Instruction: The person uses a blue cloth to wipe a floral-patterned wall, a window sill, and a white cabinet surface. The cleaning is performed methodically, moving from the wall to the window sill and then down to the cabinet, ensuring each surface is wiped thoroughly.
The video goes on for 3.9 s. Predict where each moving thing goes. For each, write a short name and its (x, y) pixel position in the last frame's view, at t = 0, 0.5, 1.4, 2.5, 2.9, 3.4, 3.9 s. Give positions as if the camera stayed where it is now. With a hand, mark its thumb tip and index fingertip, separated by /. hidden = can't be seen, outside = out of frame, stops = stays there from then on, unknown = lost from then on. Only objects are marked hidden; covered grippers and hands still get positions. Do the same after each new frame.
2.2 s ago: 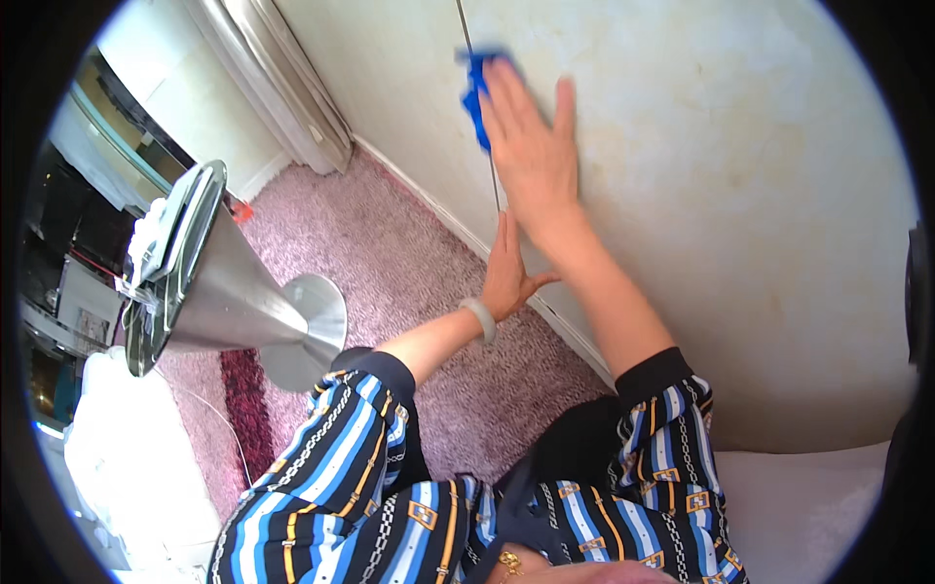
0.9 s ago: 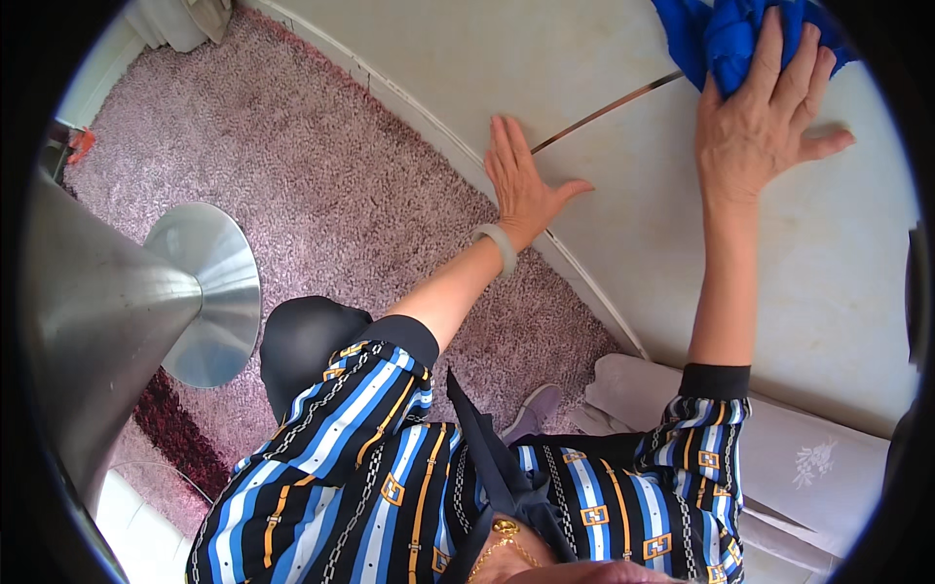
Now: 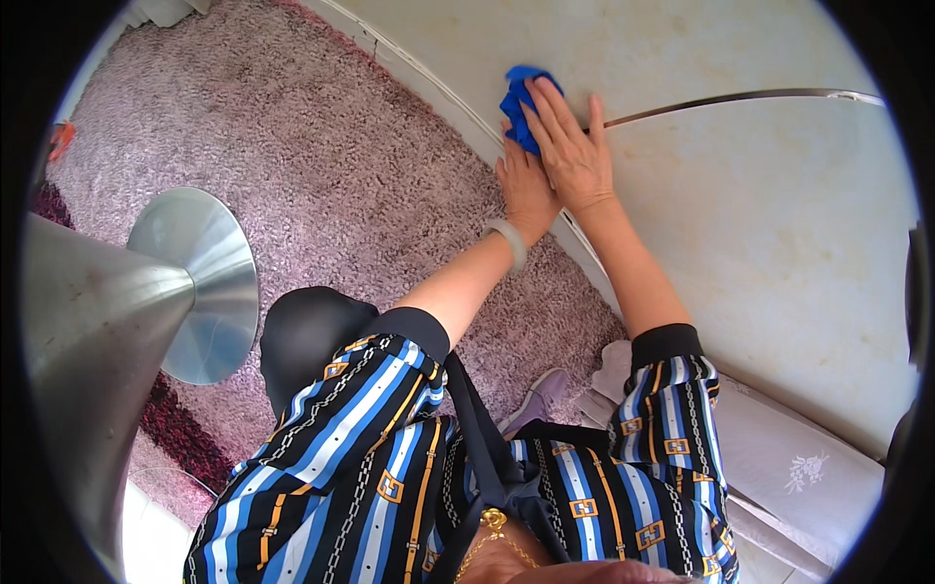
blue cloth: (526, 105) hidden (539, 58) (477, 146) (430, 101) (472, 149) (405, 89)
left hand: (570, 181)/(518, 125) (584, 183)/(518, 123) (516, 150)/(490, 112) (502, 177)/(508, 180) (462, 129)/(463, 119) (500, 165)/(501, 170) (432, 114)/(420, 111)

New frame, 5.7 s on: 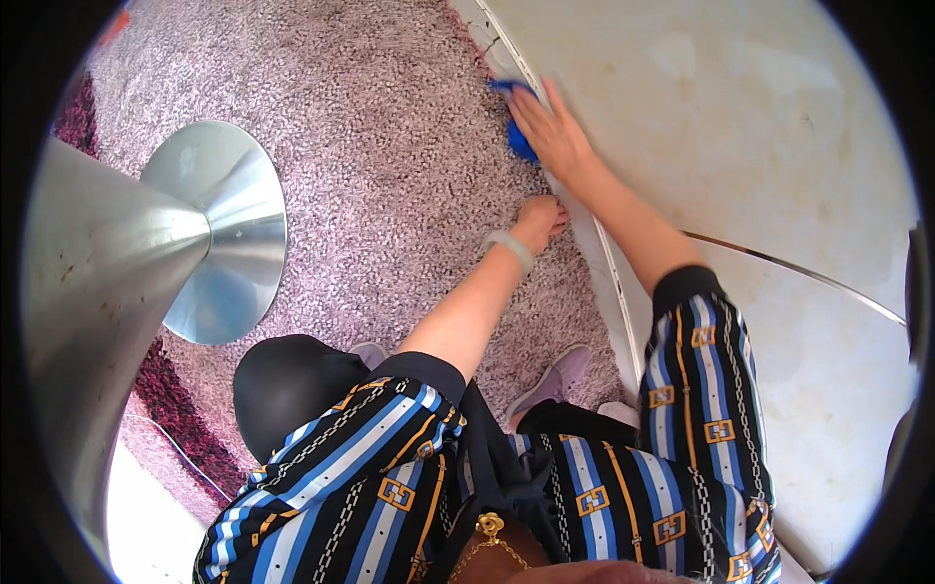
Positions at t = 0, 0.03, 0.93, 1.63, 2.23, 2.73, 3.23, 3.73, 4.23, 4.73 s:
blue cloth: (519, 121) (513, 101) (536, 100) (547, 125) (536, 139) (559, 206) (525, 89) (557, 162) (578, 183) (579, 191)
left hand: (555, 196)/(565, 200) (555, 195)/(565, 199) (532, 153)/(543, 152) (534, 159)/(560, 180) (523, 165)/(550, 180) (518, 176)/(538, 187) (514, 150)/(547, 156) (510, 145)/(536, 147) (564, 194)/(564, 189) (573, 189)/(564, 158)
right hand: (535, 135)/(517, 101) (528, 115)/(511, 81) (555, 127)/(539, 85) (565, 154)/(542, 109) (554, 158)/(533, 125) (574, 224)/(561, 194) (548, 113)/(527, 74) (569, 188)/(553, 148) (569, 233)/(569, 196) (572, 212)/(587, 202)

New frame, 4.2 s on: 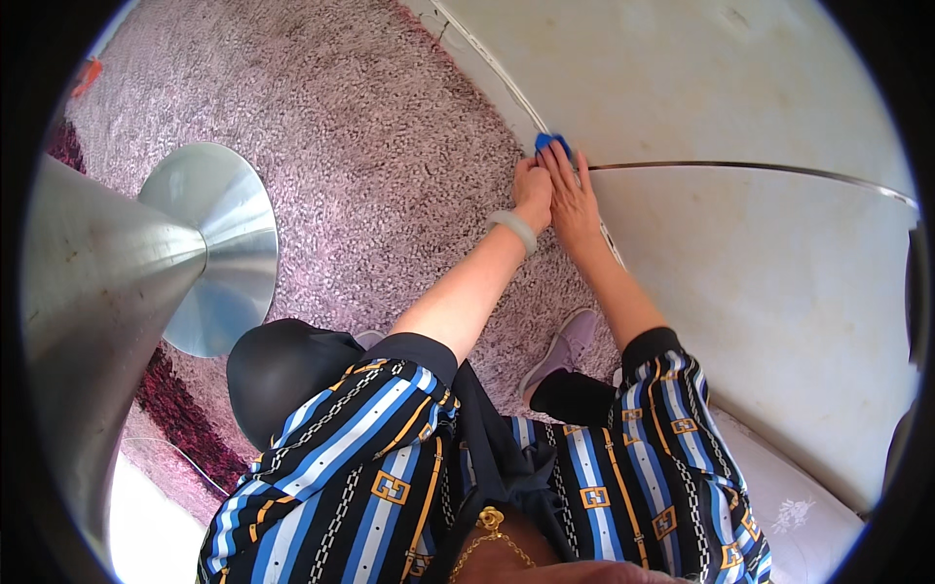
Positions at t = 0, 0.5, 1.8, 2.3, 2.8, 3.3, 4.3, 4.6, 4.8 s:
blue cloth: (551, 146) (553, 153) (697, 123) (584, 119) (548, 86) outside (543, 119) (513, 78) (473, 42)
left hand: (541, 161)/(540, 156) (546, 152)/(533, 124) (686, 119)/(685, 90) (587, 100)/(567, 101) (544, 80)/(530, 63) outside (540, 121)/(522, 98) (509, 69)/(482, 55) (474, 29)/(443, 24)
right hand: (552, 196)/(545, 160) (550, 173)/(564, 164) (689, 155)/(672, 135) (604, 142)/(591, 138) (564, 98)/(549, 95) (597, 33)/(559, 13) (565, 154)/(538, 139) (546, 125)/(518, 117) (513, 87)/(487, 82)

